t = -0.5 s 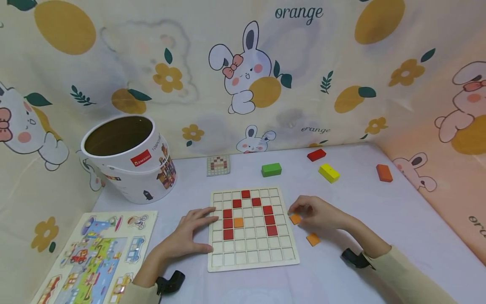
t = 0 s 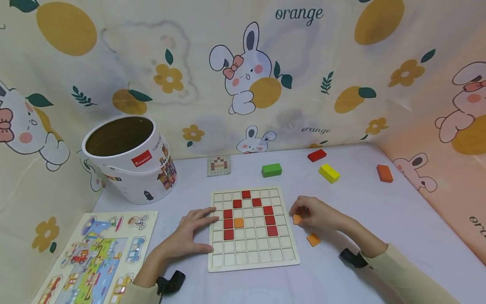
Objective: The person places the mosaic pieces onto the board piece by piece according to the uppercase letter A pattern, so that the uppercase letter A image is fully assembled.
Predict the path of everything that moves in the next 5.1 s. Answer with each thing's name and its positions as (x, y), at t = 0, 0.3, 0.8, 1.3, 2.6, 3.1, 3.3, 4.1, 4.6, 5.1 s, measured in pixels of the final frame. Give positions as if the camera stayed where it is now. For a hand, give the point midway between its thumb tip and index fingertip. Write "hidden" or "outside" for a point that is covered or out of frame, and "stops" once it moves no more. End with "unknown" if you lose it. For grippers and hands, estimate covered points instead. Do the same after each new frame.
orange square mosaic tile: (297, 220) (295, 219) (251, 218) (249, 222) stops
orange square mosaic tile: (313, 240) (313, 240) (313, 240) (313, 240) (313, 240) (313, 240) (313, 240) (264, 217) (256, 218) (259, 221)
right hand: (299, 219) (296, 218) (255, 215) (250, 220) (308, 232) (312, 239) (313, 239) (268, 216) (258, 218) (260, 219)

